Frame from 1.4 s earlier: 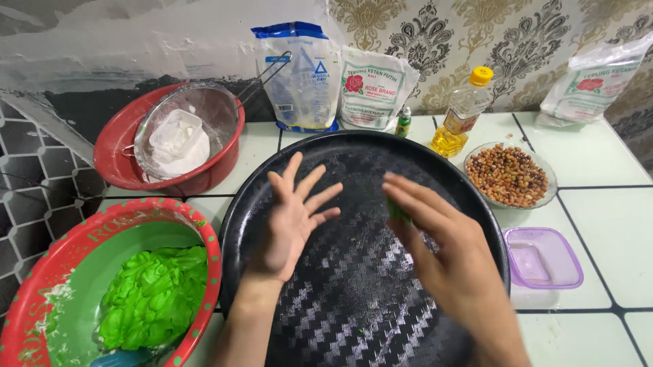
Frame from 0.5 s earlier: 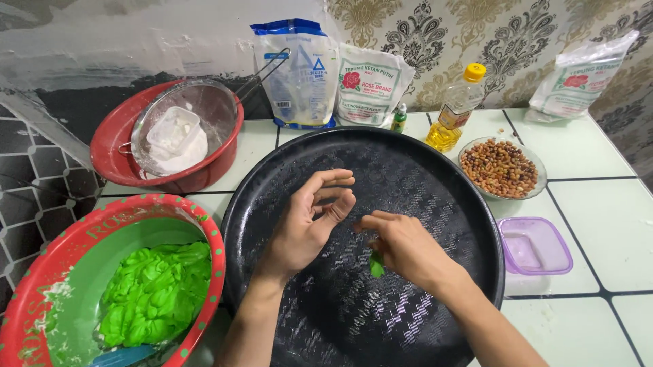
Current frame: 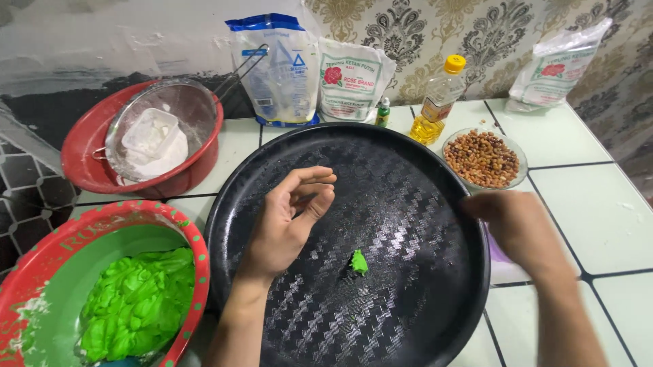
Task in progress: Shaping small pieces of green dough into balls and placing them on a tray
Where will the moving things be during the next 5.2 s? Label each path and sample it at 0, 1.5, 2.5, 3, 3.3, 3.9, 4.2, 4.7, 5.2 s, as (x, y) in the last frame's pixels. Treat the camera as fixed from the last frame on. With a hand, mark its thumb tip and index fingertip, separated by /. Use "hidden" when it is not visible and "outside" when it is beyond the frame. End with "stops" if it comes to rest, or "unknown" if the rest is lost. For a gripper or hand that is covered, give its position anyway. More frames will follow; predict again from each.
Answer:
small piece of green dough: (359, 263) (359, 263) (333, 209) (321, 189) (310, 193) (360, 202) (343, 201) (311, 205) (344, 209)
left hand: (331, 194)/(332, 174) (307, 184)/(349, 165) (319, 187)/(339, 169) (324, 185)/(341, 177) (325, 186)/(338, 184) (379, 270)/(333, 163) (357, 205)/(343, 158) (298, 180)/(324, 217) (340, 192)/(364, 195)
right hand: (473, 215)/(459, 212) (325, 270)/(320, 205) (337, 224)/(326, 189) (363, 197)/(353, 185) (373, 187)/(351, 180) (355, 201)/(350, 180) (377, 199)/(351, 157) (378, 194)/(370, 184) (361, 207)/(359, 192)

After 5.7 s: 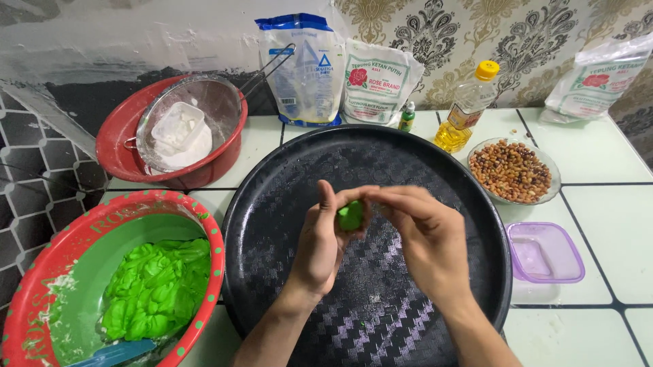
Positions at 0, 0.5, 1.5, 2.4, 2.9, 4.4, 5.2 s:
small piece of green dough: (351, 215) (341, 219) (331, 200) (331, 206) (331, 209) (337, 207) (342, 208)
left hand: (321, 182)/(378, 194) (338, 189)/(347, 196) (319, 195)/(338, 203) (288, 197)/(372, 165) (277, 183)/(341, 157) (344, 194)/(344, 158) (340, 194)/(323, 148)
right hand: (380, 207)/(366, 196) (366, 223)/(350, 195) (400, 192)/(370, 176) (372, 213)/(364, 174) (356, 244)/(318, 228) (389, 211)/(388, 189) (380, 203)/(372, 178)

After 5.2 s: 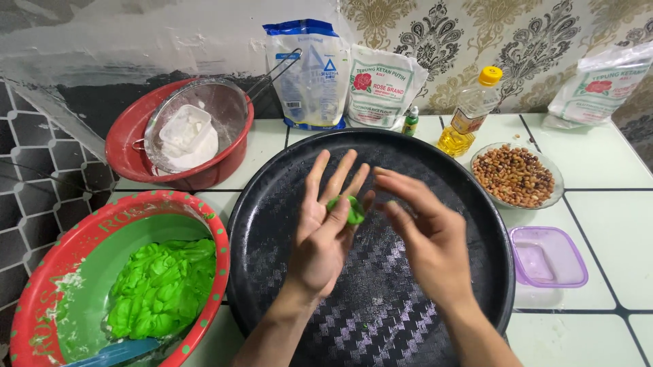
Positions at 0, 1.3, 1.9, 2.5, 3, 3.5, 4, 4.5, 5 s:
small piece of green dough: (348, 210) hidden (380, 238) (399, 243) (405, 236) (375, 216) (345, 195) (393, 189) (394, 190)
left hand: (346, 196)/(329, 151) (382, 298)/(390, 207) (363, 265)/(406, 244) (425, 329)/(385, 216) (435, 354)/(396, 235) (380, 230)/(386, 188) (334, 186)/(359, 187) (377, 238)/(376, 158) (366, 207)/(357, 189)
right hand: (385, 206)/(378, 181) (424, 165)/(422, 118) (401, 205)/(397, 150) (439, 192)/(423, 157) (446, 179)/(428, 140) (409, 237)/(384, 177) (473, 176)/(389, 169) (382, 196)/(379, 169) (404, 196)/(389, 165)

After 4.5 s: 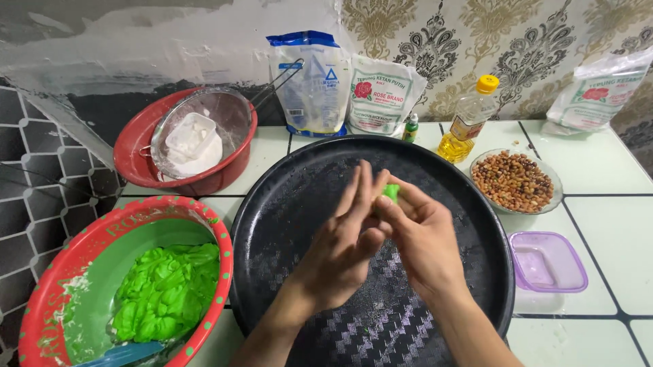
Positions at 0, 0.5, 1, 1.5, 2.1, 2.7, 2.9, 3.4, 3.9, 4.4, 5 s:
small piece of green dough: (390, 194) (390, 195) (378, 212) (338, 202) (342, 212) (342, 210) (340, 214) (354, 193) (469, 186) (372, 212) (380, 228)
left hand: (370, 239)/(372, 164) (363, 211)/(354, 194) (385, 230)/(388, 181) (328, 191)/(355, 188) (361, 203)/(359, 195) (365, 202)/(359, 191) (358, 204)/(355, 197) (360, 206)/(361, 171) (323, 188)/(352, 170) (385, 223)/(382, 192) (341, 205)/(403, 204)
right hand: (378, 201)/(376, 175) (399, 200)/(385, 171) (391, 204)/(379, 169) (394, 216)/(404, 208) (411, 202)/(383, 183) (417, 204)/(386, 187) (414, 221)/(378, 190) (392, 211)/(386, 185) (459, 189)/(466, 170) (419, 217)/(409, 156) (411, 205)/(398, 205)

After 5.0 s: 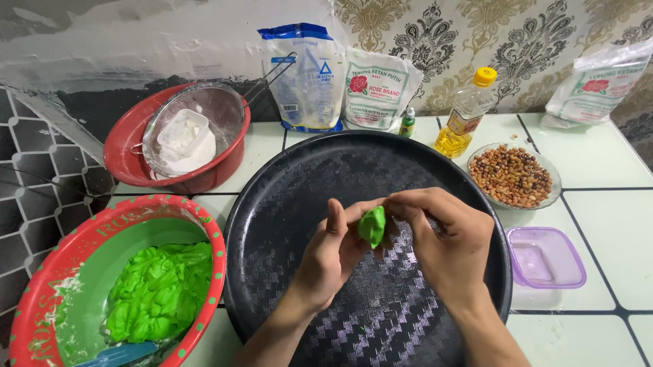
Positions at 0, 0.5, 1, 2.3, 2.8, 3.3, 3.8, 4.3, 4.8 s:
small piece of green dough: (372, 226) (376, 201) hidden hidden hidden hidden (351, 276) (359, 282) (340, 250)
left hand: (332, 202)/(397, 201) (364, 230)/(370, 172) (335, 235)/(336, 174) (349, 227)/(363, 192) (355, 223)/(355, 207) (355, 243)/(371, 201) (310, 218)/(362, 184) (307, 211)/(377, 177) (280, 191)/(347, 156)
right hand: (405, 202)/(392, 202) (366, 213)/(368, 179) (366, 250)/(353, 186) (386, 222)/(395, 158) (368, 196)/(385, 161) (385, 215)/(388, 143) (402, 227)/(381, 165) (369, 198)/(375, 158) (375, 222)/(346, 213)

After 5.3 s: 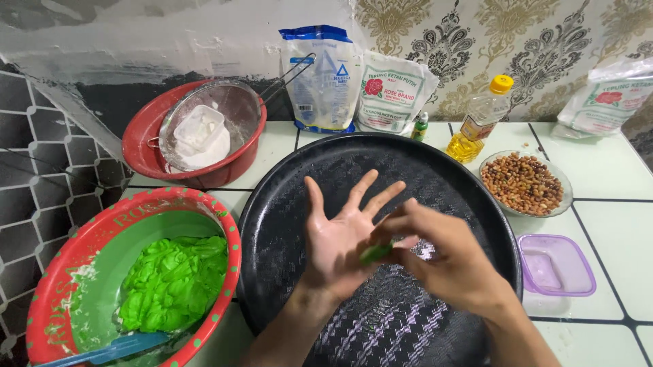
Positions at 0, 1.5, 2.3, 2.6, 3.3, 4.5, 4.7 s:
small piece of green dough: (375, 253) (358, 253) (367, 208) (339, 236) (364, 258) (343, 235) (341, 234)
left hand: (308, 180)/(377, 167) (298, 185)/(376, 156) (308, 186)/(370, 176) (285, 184)/(347, 158) (320, 183)/(388, 162) (305, 172)/(360, 163) (305, 172)/(357, 165)
right hand: (387, 247)/(378, 236) (385, 185)/(366, 160) (366, 226)/(357, 207) (358, 270)/(349, 236) (366, 173)/(369, 144) (540, 196)/(527, 189) (539, 189)/(533, 178)

